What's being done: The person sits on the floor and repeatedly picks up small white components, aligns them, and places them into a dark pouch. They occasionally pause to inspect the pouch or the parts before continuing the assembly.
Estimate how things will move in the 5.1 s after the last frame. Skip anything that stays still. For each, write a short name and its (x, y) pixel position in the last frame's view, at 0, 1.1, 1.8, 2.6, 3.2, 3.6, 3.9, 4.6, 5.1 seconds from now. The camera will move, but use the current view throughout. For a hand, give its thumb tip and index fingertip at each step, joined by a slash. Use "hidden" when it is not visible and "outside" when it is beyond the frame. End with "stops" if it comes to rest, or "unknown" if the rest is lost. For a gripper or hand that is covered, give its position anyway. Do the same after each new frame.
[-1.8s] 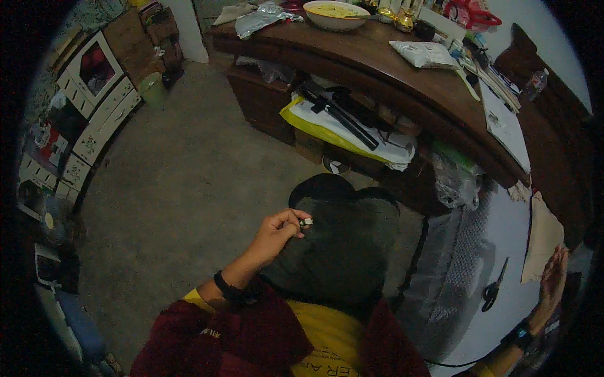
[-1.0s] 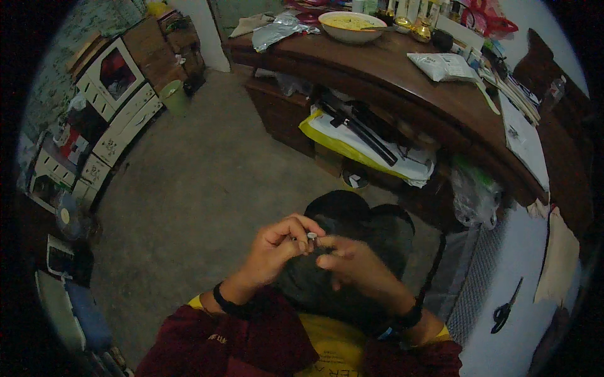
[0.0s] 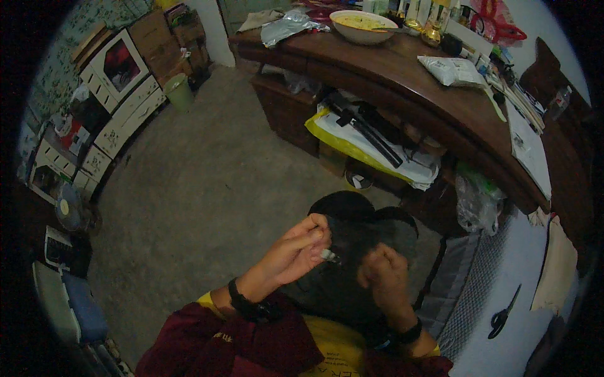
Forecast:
small metal and white clasp piece: (330, 255) (315, 260) (314, 232) (303, 217) (315, 228) (302, 244) (299, 202) (277, 215) hidden
left hand: (319, 236)/(324, 228) (329, 244)/(333, 241) (317, 229)/(323, 225) (303, 216)/(318, 212) (303, 215)/(319, 218) (295, 226)/(311, 228) (288, 205)/(297, 200) (274, 203)/(281, 208) (277, 197)/(277, 206)
right hand: (373, 252)/(372, 268) (441, 250)/(442, 260) (470, 255)/(468, 268) (489, 256)/(484, 265) (502, 261)/(493, 273) (508, 264)/(502, 272) (507, 272)/(498, 279) (504, 266)/(496, 278) (489, 256)/(487, 268)

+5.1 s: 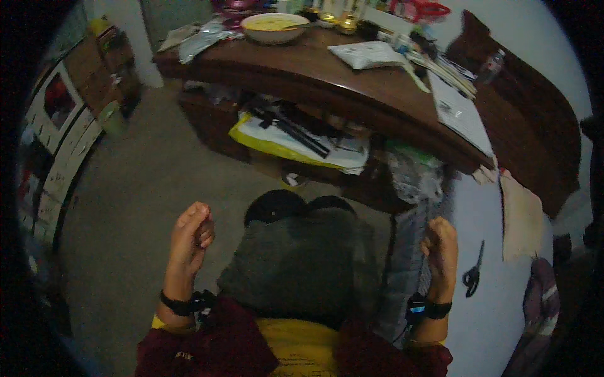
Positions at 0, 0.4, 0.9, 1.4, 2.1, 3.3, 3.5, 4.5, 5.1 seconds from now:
small metal and white clasp piece: hidden hidden hidden (345, 231) (334, 276) hidden hidden (166, 178) (199, 190)
left hand: (208, 208)/(210, 217) (323, 231)/(324, 223) (395, 259)/(394, 247) (376, 240)/(374, 235) (370, 283)/(366, 268) (227, 163)/(233, 166) (194, 155)/(197, 157) (162, 161)/(166, 165) (202, 174)/(201, 180)
right hand: (437, 222)/(438, 234) (436, 224)/(441, 239) (411, 239)/(407, 263) (442, 236)/(431, 265) (432, 247)/(419, 277) (484, 205)/(467, 196) (503, 200)/(489, 192) (514, 227)/(510, 217) (495, 255)/(502, 241)

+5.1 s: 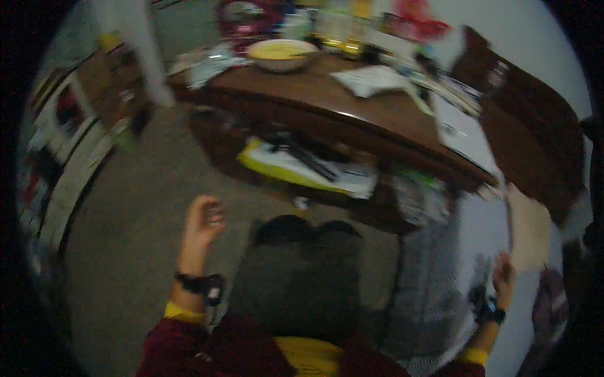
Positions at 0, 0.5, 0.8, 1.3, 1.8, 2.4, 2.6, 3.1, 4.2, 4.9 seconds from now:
small metal and white clasp piece: (207, 214) (246, 228) (262, 237) (268, 258) (294, 251) (291, 274) (293, 279) (300, 256) (296, 265) (294, 250)
left hand: (210, 199)/(209, 205) (242, 208)/(244, 214) (263, 216)/(266, 218) (280, 240)/(284, 246) (284, 231)/(296, 229) (303, 256)/(317, 251) (297, 264)/(309, 257) (290, 257)/(300, 245) (312, 269)/(306, 272) (306, 248)/(305, 255)
right hand: (500, 272)/(506, 258) (501, 283)/(506, 279) (517, 276)/(512, 267) (299, 254)/(288, 252) (328, 240)/(326, 253) (343, 222)/(347, 238) (350, 218)/(353, 235) (356, 239)/(359, 256) (437, 243)/(434, 258) (359, 257)/(357, 264)

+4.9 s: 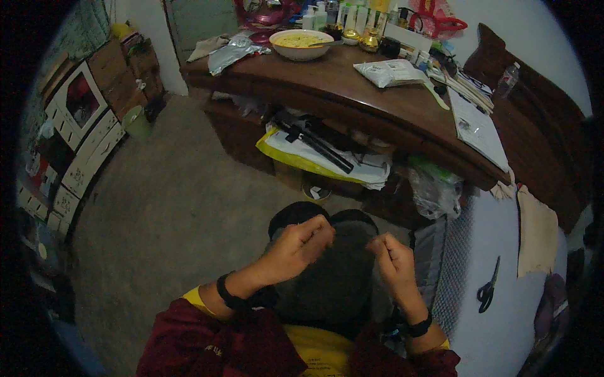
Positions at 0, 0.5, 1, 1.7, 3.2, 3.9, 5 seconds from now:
small metal and white clasp piece: (314, 233) (311, 217) (314, 224) (318, 233) (282, 216) hidden (265, 211)
black-handled scissors: (489, 287) (489, 287) (489, 287) (489, 287) (489, 287) (489, 287) (478, 278)
left hand: (328, 231)/(326, 239) (336, 220)/(334, 225) (342, 231)/(338, 240) (345, 232)/(344, 234) (305, 233)/(304, 241) (274, 222)/(273, 226) (258, 215)/(266, 205)
right hand: (378, 244)/(375, 251) (348, 249)/(341, 251) (354, 242)/(351, 245) (393, 220)/(385, 216) (529, 199)/(515, 195) (519, 324)/(518, 322) (479, 287)/(479, 284)

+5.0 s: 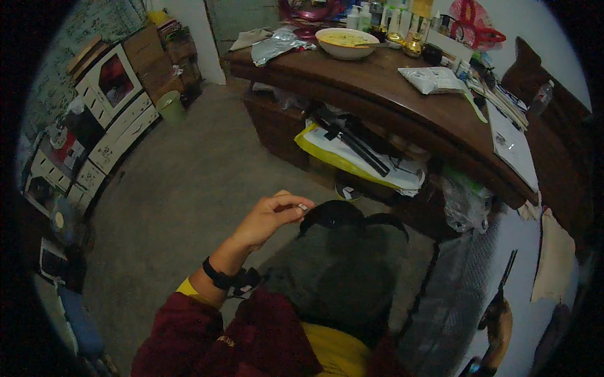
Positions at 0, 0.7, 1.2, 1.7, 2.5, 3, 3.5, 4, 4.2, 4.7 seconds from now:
small metal and white clasp piece: (302, 207) (302, 195) (309, 203) (285, 195) (370, 237) (460, 199) (526, 160) stops
black-handled scissors: (498, 297) (316, 298) (323, 278) (449, 262) (507, 293) stops
left hand: (303, 211)/(311, 202) (297, 206)/(292, 197) (305, 212)/(301, 204) (291, 202)/(286, 198) (387, 245)/(387, 236) (392, 238)/(394, 229) (360, 225)/(360, 220) (355, 208)/(352, 209) (359, 221)/(356, 220) (349, 252)/(351, 247)
right hand: (497, 306)/(497, 303) (316, 338)/(312, 303) (321, 311)/(314, 285) (438, 289)/(448, 267) (458, 267)/(465, 248) (513, 163)/(511, 168) (568, 215)/(566, 218) (500, 373)/(497, 376) (501, 357)/(498, 360) (500, 372)/(495, 374)

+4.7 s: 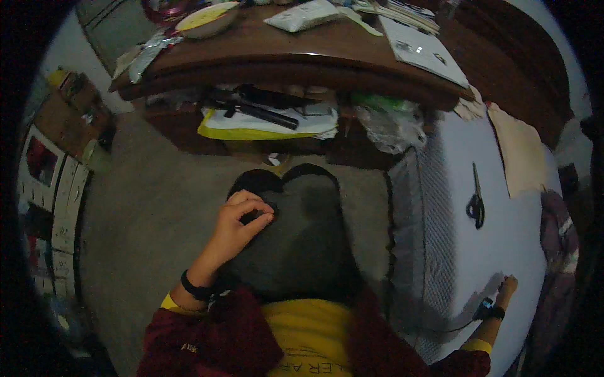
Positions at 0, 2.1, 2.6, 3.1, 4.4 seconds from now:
left hand: (270, 217)/(270, 211) (201, 204)/(204, 208) (221, 207)/(232, 212) (209, 200)/(223, 207) (192, 186)/(203, 195)

